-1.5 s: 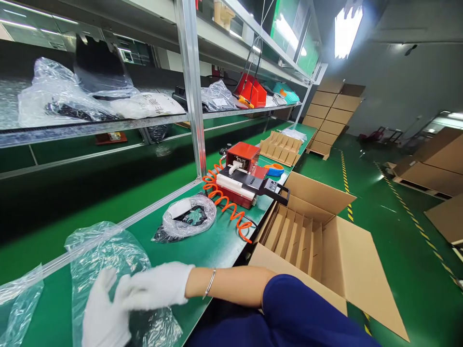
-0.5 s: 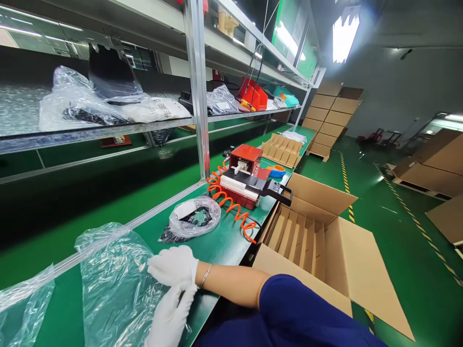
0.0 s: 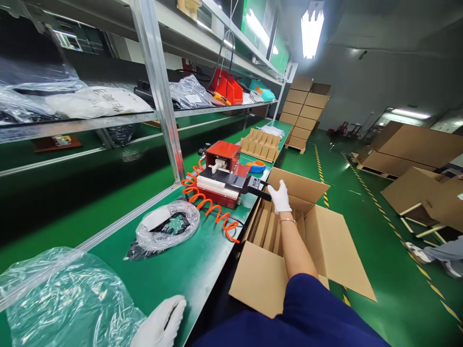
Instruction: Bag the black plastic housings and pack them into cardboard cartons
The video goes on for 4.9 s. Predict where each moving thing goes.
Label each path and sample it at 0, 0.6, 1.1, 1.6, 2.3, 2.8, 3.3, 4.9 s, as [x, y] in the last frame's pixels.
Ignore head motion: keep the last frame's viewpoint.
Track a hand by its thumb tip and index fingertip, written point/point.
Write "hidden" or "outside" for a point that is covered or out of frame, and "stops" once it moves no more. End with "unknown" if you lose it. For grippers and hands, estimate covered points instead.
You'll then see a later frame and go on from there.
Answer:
black plastic housing: [245, 184] [264, 189] [243, 217] [74, 303] [14, 336] outside outside outside
right hand: [267, 186]/[271, 181] [294, 195]/[297, 194] [284, 189]/[279, 162] [136, 241]/[130, 215] outside/[46, 322] outside/[89, 300] [101, 306]/[94, 288] [99, 313]/[106, 270]

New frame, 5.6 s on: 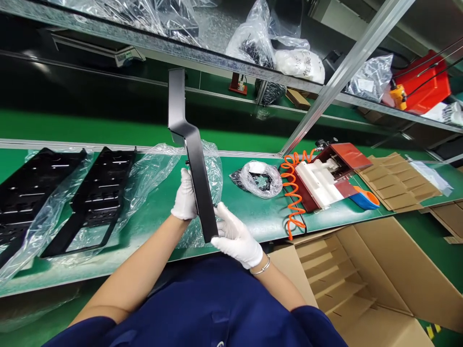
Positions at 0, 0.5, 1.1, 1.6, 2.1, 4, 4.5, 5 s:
black plastic housing: [192, 154] [209, 162] [203, 166] [211, 174] [214, 178] [213, 184] [170, 158] [163, 148]
right hand: [211, 247]/[214, 202] [217, 214]/[224, 218] [215, 215]/[225, 221] [213, 197]/[218, 192] [218, 183]/[221, 192] [244, 171]/[224, 188] [208, 233]/[203, 223] [218, 224]/[219, 229]

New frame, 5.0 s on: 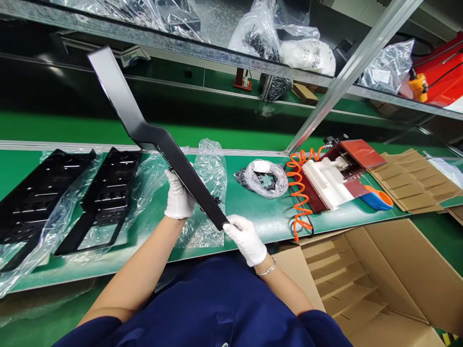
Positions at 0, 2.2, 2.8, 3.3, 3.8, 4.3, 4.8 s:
black plastic housing: [165, 149] [222, 194] [234, 213] [254, 206] [302, 205] [292, 204] [282, 208]
clear plastic bag: [206, 191] [206, 191] [206, 191] [206, 191] [185, 167] [188, 153] [188, 152]
left hand: [164, 165]/[190, 165] [226, 201]/[224, 190] [183, 195]/[191, 200] [193, 167]/[199, 165] [178, 151]/[172, 154] [215, 187]/[206, 170] [204, 177]/[202, 179]
right hand: [221, 225]/[223, 230] [287, 192]/[292, 188] [304, 208]/[314, 205] [314, 214]/[320, 230] [355, 238]/[358, 252] [342, 231]/[347, 244] [333, 230]/[337, 244]

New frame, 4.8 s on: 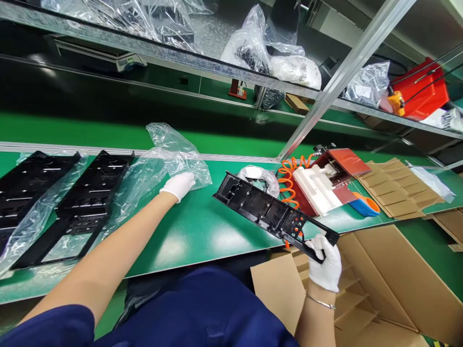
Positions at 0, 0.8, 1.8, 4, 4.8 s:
black plastic housing: [272, 214] [248, 216] [230, 208] [211, 193] [229, 215]
clear plastic bag: [179, 157] [185, 162] [175, 168] [210, 191] [229, 216]
left hand: [195, 183]/[193, 185] [199, 181]/[198, 186] [208, 190]/[204, 198] [237, 225]/[233, 225] [211, 202]/[214, 199]
right hand: [320, 236]/[325, 251] [291, 228]/[291, 224] [269, 225]/[274, 216] [234, 212]/[227, 211] [273, 239]/[280, 251]

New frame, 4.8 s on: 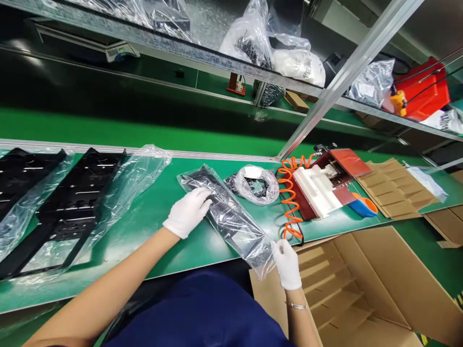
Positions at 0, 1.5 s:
left hand: [209, 205]/[212, 201] [205, 225]/[216, 220]

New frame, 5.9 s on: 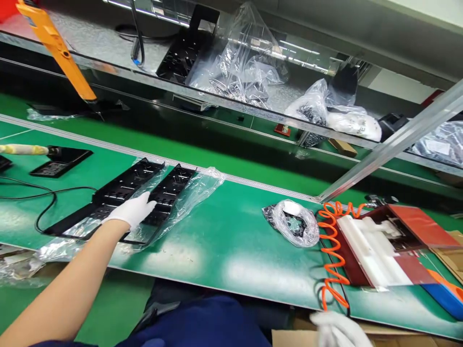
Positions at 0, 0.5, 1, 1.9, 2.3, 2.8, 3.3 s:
black plastic housing: [161, 200] [193, 206] [282, 251] [276, 271] [270, 281] [272, 279] [266, 275]
clear plastic bag: [184, 202] [184, 202] [176, 212] [247, 208] stops
left hand: [156, 197]/[148, 200] [186, 213]/[189, 213] [205, 216]/[198, 214] [230, 244]/[227, 215] [219, 258]/[221, 230] [224, 255]/[223, 229] [225, 250]/[222, 225]

